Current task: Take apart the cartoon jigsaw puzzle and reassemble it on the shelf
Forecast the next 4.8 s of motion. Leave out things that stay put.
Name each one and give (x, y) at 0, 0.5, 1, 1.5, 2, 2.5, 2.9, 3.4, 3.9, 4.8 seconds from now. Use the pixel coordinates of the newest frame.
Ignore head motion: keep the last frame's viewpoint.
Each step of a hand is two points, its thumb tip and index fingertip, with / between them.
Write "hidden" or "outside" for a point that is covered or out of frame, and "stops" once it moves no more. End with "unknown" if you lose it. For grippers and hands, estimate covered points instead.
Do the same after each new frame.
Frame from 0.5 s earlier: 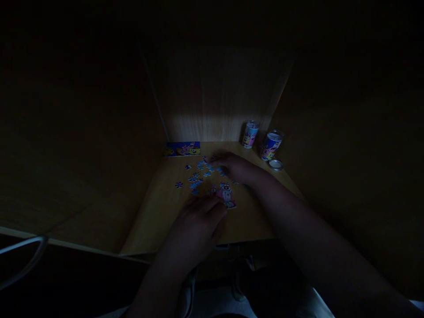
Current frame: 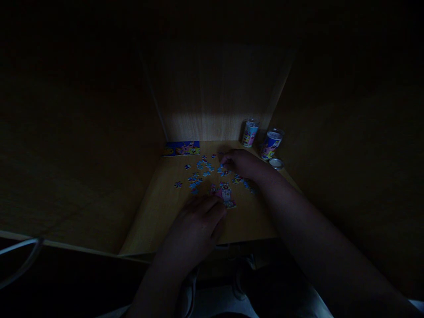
small blue jigsaw piece: (224, 171) (224, 170) (221, 166) (220, 165) (222, 177) (224, 180) stops
right hand: (226, 166)/(221, 166) (228, 168)/(225, 167) (224, 165)/(220, 163) (221, 168)/(219, 166) (223, 179)/(222, 176) (225, 181)/(224, 179) (225, 180)/(226, 177) unknown

